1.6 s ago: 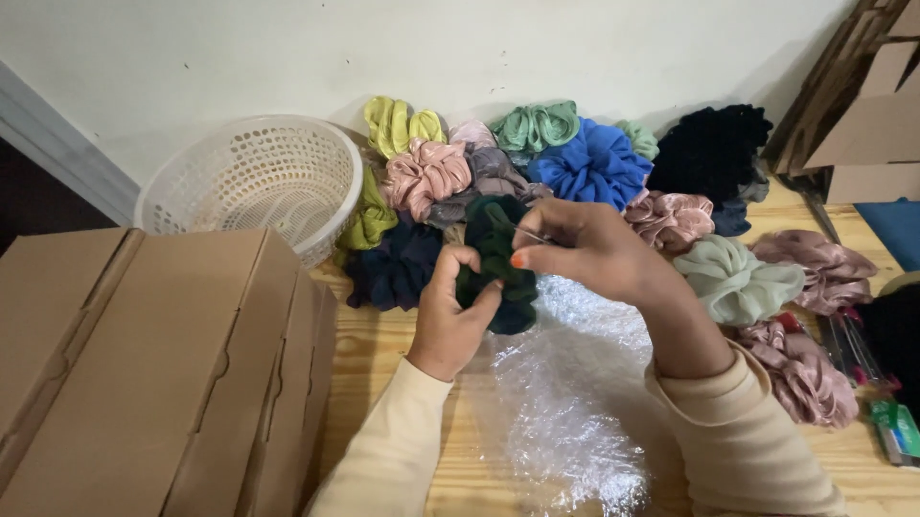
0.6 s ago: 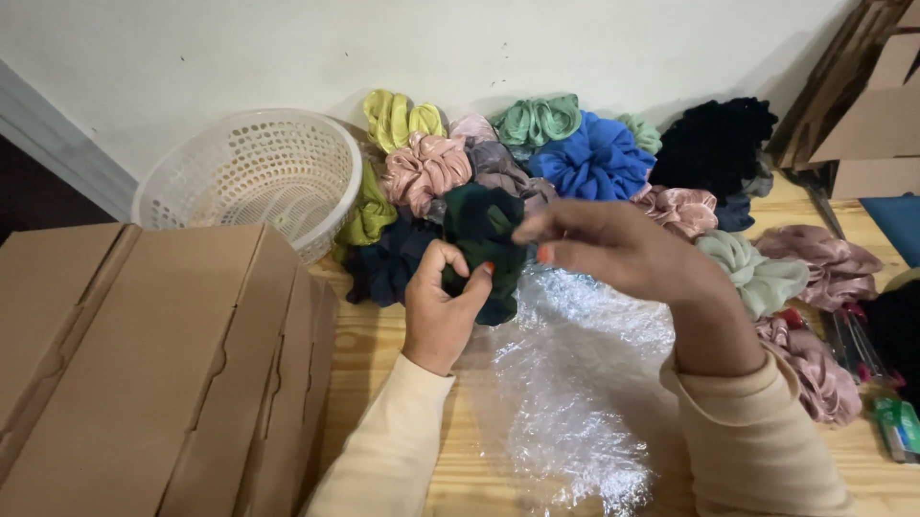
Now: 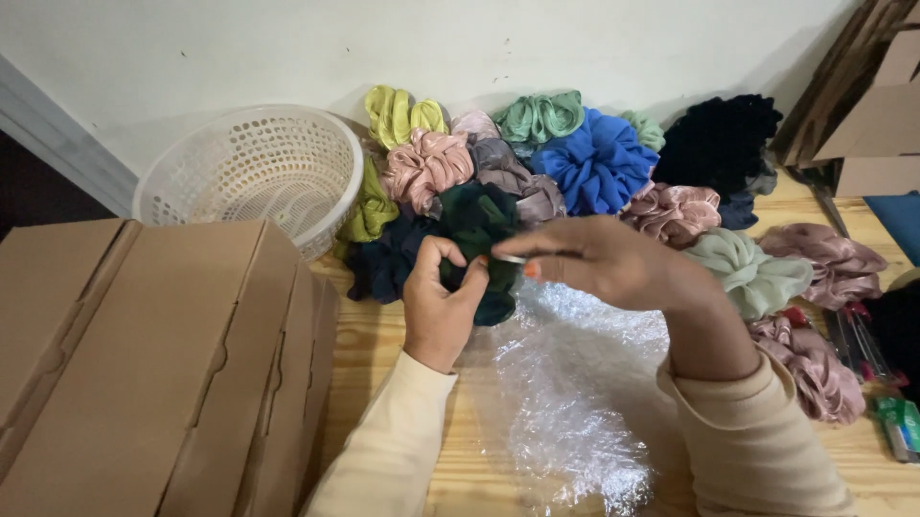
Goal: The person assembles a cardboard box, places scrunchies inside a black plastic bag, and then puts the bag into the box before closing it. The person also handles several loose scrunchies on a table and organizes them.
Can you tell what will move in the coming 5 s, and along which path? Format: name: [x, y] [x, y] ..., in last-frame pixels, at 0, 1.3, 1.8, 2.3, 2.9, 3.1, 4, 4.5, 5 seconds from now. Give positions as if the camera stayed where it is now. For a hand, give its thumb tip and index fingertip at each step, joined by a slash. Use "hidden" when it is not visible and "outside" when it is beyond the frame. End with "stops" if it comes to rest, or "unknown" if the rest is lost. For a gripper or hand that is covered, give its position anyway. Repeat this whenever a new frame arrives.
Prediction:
dark green and navy scrunchie: [479, 244] [488, 246] [482, 248] [488, 248] [493, 250] [487, 247] [493, 249] stops
small metal thread snips: [513, 258] [516, 275] [514, 257] [512, 276] [516, 255] [530, 261] [529, 251] [538, 235] [533, 237]
left hand: [480, 262]/[460, 265] [484, 257]/[467, 264] [483, 261]/[462, 262] [483, 266]/[463, 216] [479, 262]/[476, 255] [484, 259]/[468, 255] [481, 273]/[484, 257] [495, 273]/[478, 259] [501, 274]/[472, 222]
right hand: [522, 267]/[497, 244] [530, 270]/[487, 250] [533, 263]/[497, 253] [528, 280]/[486, 242] [539, 265]/[503, 252] [541, 268]/[503, 254] [555, 258]/[527, 241] [559, 251]/[529, 224] [546, 240]/[523, 222]

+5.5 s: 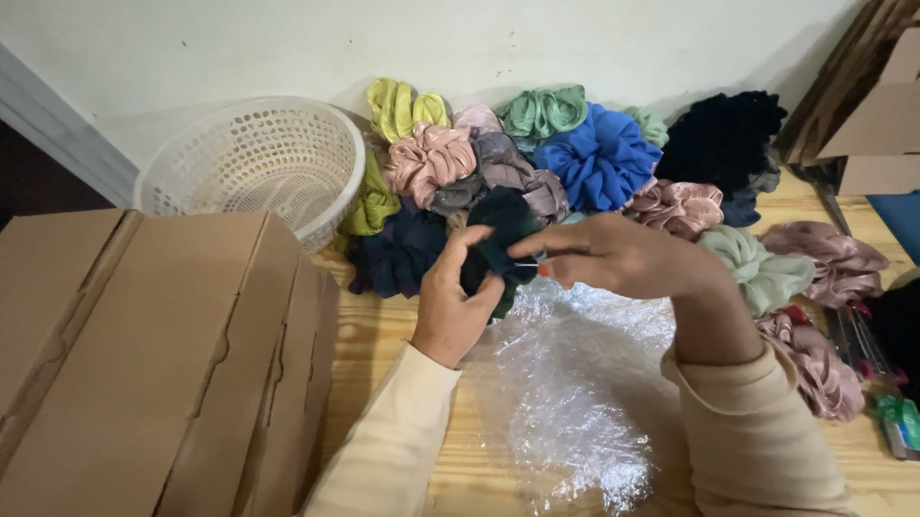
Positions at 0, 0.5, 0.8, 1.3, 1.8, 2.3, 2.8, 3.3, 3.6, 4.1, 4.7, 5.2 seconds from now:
small metal thread snips: [528, 264] [540, 240] [549, 229] [534, 248] [534, 238] [519, 273] [532, 233] [529, 240] [528, 240] [529, 231] [524, 242] [521, 261]
left hand: [497, 273]/[494, 226] [499, 273]/[498, 259] [489, 262]/[485, 262] [484, 263]/[467, 259] [483, 263]/[463, 253] [491, 267]/[480, 239] [490, 274]/[483, 260] [489, 254]/[464, 262] [489, 257]/[457, 215] [492, 266]/[488, 254] [480, 251]/[466, 259] [481, 259]/[479, 217]
right hand: [547, 262]/[506, 256] [558, 251]/[532, 235] [564, 247]/[542, 224] [552, 251]/[518, 233] [556, 247]/[526, 219] [540, 277]/[493, 254] [544, 239]/[521, 228] [548, 245]/[518, 227] [543, 249]/[511, 221] [547, 240]/[523, 224] [539, 244]/[512, 217] [540, 262]/[497, 239]

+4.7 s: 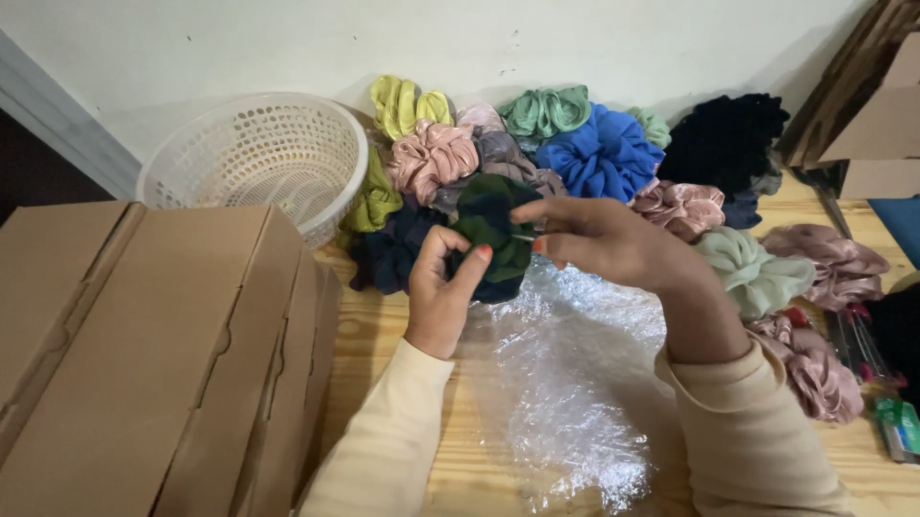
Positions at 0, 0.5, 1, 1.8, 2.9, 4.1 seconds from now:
small metal thread snips: [525, 238] [522, 257] [522, 238] [509, 265] [511, 246] [515, 248]
left hand: [481, 247]/[467, 255] [482, 256]/[480, 213] [485, 253]/[484, 246] [484, 253]/[481, 215] [478, 246]/[460, 242] [484, 250]/[473, 241]
right hand: [540, 240]/[512, 213] [541, 258]/[497, 235] [532, 240]/[507, 228] [524, 264]/[486, 236] [532, 250]/[501, 226] [533, 254]/[501, 232]

